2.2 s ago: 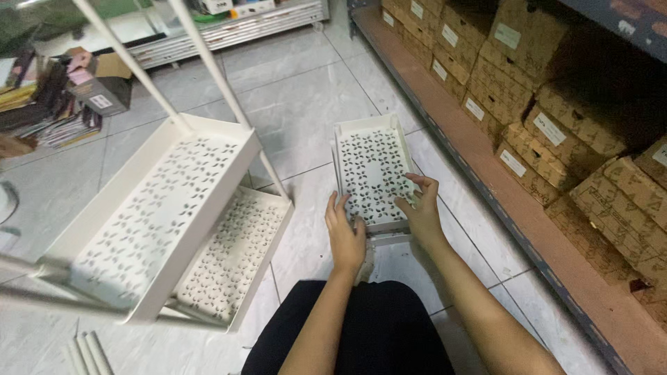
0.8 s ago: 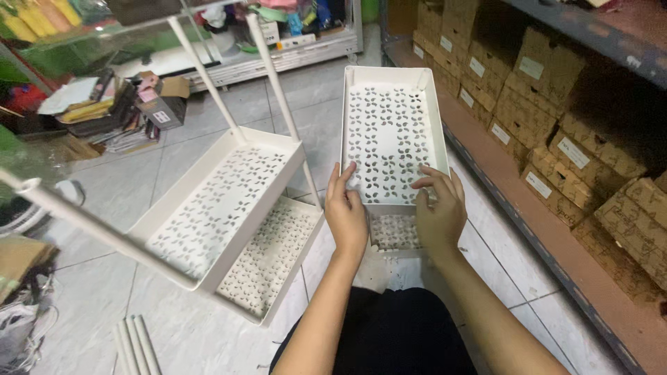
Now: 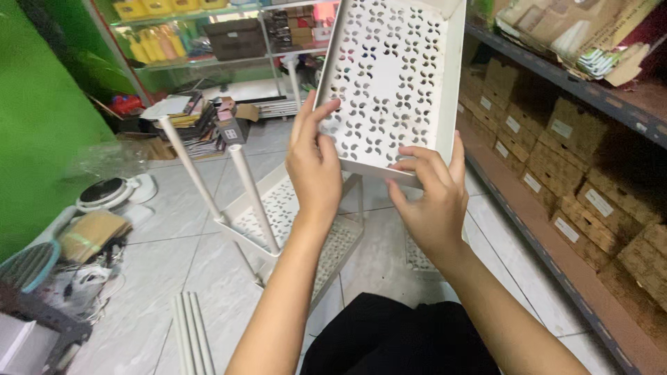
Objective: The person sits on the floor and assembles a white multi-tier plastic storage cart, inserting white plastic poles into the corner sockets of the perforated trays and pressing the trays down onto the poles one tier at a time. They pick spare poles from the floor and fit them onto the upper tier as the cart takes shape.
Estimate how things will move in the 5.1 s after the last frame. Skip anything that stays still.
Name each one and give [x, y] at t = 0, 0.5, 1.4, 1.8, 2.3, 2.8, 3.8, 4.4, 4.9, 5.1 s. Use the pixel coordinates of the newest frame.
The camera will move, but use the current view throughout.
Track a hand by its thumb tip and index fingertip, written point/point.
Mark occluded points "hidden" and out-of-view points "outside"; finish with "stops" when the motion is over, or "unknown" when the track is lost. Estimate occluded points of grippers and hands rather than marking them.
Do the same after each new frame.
white perforated plastic tray: [387, 78] [299, 54] [265, 72] [255, 90] [246, 93] [244, 83] [252, 88] [258, 98] stops
white tiered cart frame with poles: [276, 217] [276, 217] [276, 217] [276, 217] [276, 217] [276, 217] [292, 213] stops
left hand: [319, 137]/[333, 103] [215, 125]/[233, 102] [261, 153]/[254, 148] [266, 158]/[254, 146] [256, 157]/[238, 152] [215, 90]/[216, 127] [212, 93]/[218, 125] [221, 97]/[224, 128] stops
right hand: [389, 182]/[398, 171] [317, 165]/[327, 155] [274, 169]/[269, 159] [265, 166]/[256, 148] [293, 168]/[274, 135] [273, 158]/[247, 120] [260, 181]/[284, 117] [256, 182]/[262, 120] stops

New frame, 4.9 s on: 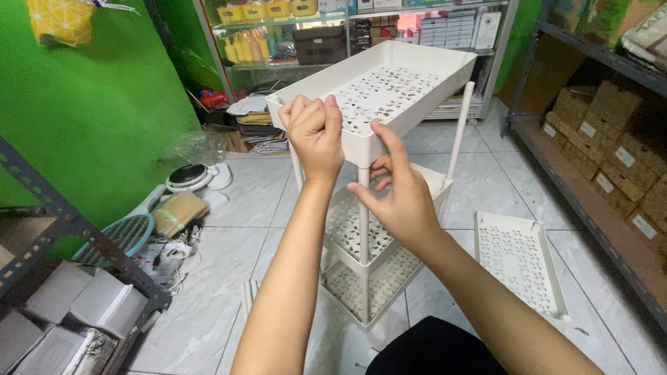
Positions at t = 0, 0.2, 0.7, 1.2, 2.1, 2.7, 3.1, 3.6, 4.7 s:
white tiered cart frame with poles: [370, 224] [373, 225] [378, 224] [375, 220] [389, 217] [388, 217] [396, 220] [394, 222] [381, 225]
left hand: [337, 96]/[333, 128] [334, 96]/[333, 126] [337, 95]/[328, 126] [379, 111]/[366, 136] [385, 124]/[383, 120] [351, 126]/[353, 121] [386, 133]/[391, 126] [352, 119]/[356, 120] [380, 123]/[371, 123]
right hand: [353, 189]/[378, 124] [354, 188]/[376, 123] [354, 186]/[378, 123] [400, 182]/[430, 116] [436, 149]/[457, 101] [391, 152]/[398, 117] [413, 149]/[427, 113] [374, 171]/[395, 119] [369, 184]/[414, 136]

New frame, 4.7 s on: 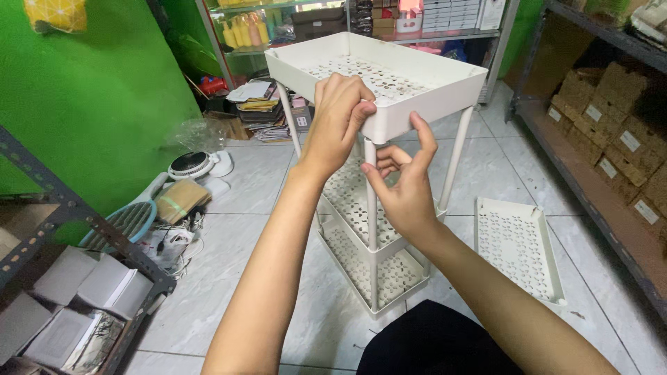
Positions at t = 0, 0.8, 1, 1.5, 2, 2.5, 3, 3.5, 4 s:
white perforated plastic tray: [377, 81] [376, 79] [375, 80] [375, 78] [378, 78] [374, 83] [367, 86] [358, 84] [373, 85]
left hand: [376, 104]/[368, 105] [368, 112]/[359, 112] [367, 113]/[361, 111] [368, 112]/[363, 109] [379, 115]/[371, 109] [410, 115]/[403, 107] [368, 113]/[367, 88] [380, 113]/[381, 91] [332, 119]/[330, 99]
right hand: [366, 168]/[412, 118] [368, 169]/[412, 106] [367, 170]/[402, 105] [360, 162]/[389, 99] [374, 154]/[399, 105] [411, 151]/[437, 99] [438, 136]/[444, 72] [397, 127]/[410, 93] [424, 121]/[439, 92]

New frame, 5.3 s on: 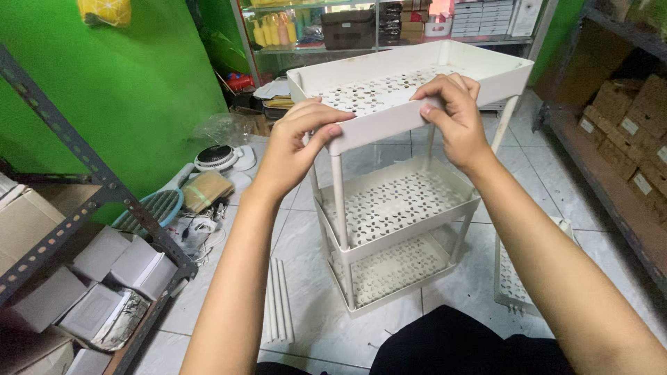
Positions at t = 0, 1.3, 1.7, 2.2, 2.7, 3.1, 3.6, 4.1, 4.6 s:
white perforated plastic tray: [401, 90] [393, 82] [391, 83] [388, 87] [390, 85] [392, 84] [395, 84] [387, 79] [387, 76]
white tiered cart frame with poles: [396, 205] [382, 199] [380, 199] [374, 198] [385, 200] [386, 196] stops
left hand: [342, 127]/[349, 116] [390, 132]/[394, 110] [390, 138]/[394, 115] [381, 138]/[384, 110] [422, 128]/[419, 103] [364, 108]/[340, 97] [367, 110]/[346, 105] [359, 105]/[365, 98] [360, 107]/[371, 94]
right hand: [423, 110]/[418, 103] [427, 128]/[414, 113] [417, 134]/[410, 119] [394, 146]/[411, 119] [445, 131]/[464, 110] [443, 126]/[461, 104] [393, 124]/[411, 105] [407, 116]/[406, 100] [424, 108]/[419, 90]

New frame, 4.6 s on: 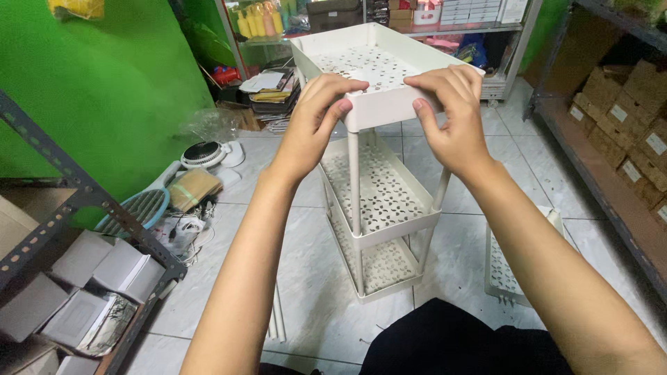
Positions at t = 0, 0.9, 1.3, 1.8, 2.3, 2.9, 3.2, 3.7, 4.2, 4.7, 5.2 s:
white tiered cart frame with poles: [379, 194] [365, 203] [364, 203] [372, 201] [380, 197] [374, 198] stops
left hand: [349, 104]/[360, 89] [346, 106]/[355, 93] [346, 110]/[354, 95] [354, 110]/[358, 92] [363, 115]/[363, 102] [355, 116]/[357, 104] [353, 117]/[354, 101] [347, 116]/[351, 93] [385, 111]/[379, 95] [404, 105]/[397, 87] [370, 105]/[367, 86]
right hand: [416, 104]/[411, 85] [343, 156]/[388, 95] [342, 155]/[382, 88] [371, 115]/[363, 83] [387, 117]/[377, 101] [347, 176]/[369, 97] [353, 157]/[367, 99] [346, 140]/[368, 102] [396, 138]/[414, 103] [430, 99]/[443, 104] [458, 99]/[468, 102]

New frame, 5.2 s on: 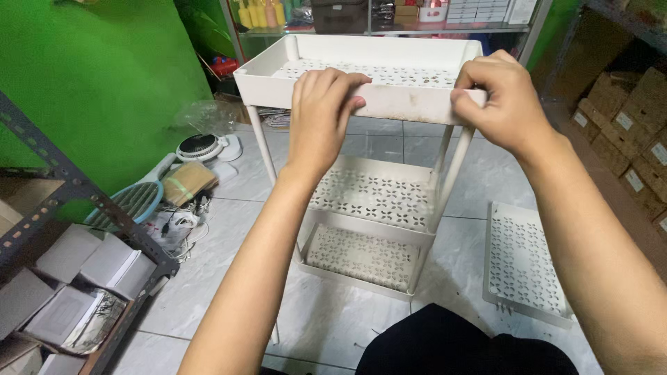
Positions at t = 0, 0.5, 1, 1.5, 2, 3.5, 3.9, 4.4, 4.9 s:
white perforated plastic tray: [367, 76] [370, 74] [381, 74] [388, 75] [378, 82] [364, 84] [367, 79] [370, 73] [383, 71]
white tiered cart frame with poles: [367, 196] [368, 199] [370, 197] [375, 199] [372, 202] [352, 207] [352, 206] [361, 201] [373, 194]
left hand: [364, 101]/[362, 81] [378, 100]/[373, 76] [343, 95]/[334, 88] [342, 99]/[339, 89] [340, 120]/[345, 108] [335, 131]/[329, 117] [344, 124]/[339, 112] [372, 116]/[367, 102] [347, 119]/[358, 92]
right hand: [458, 98]/[468, 102] [383, 90]/[391, 87] [415, 84]/[427, 83] [367, 102]/[379, 90] [410, 84]/[428, 92] [371, 131]/[357, 122] [357, 147]/[372, 115] [412, 131]/[422, 98] [456, 102]/[454, 97]

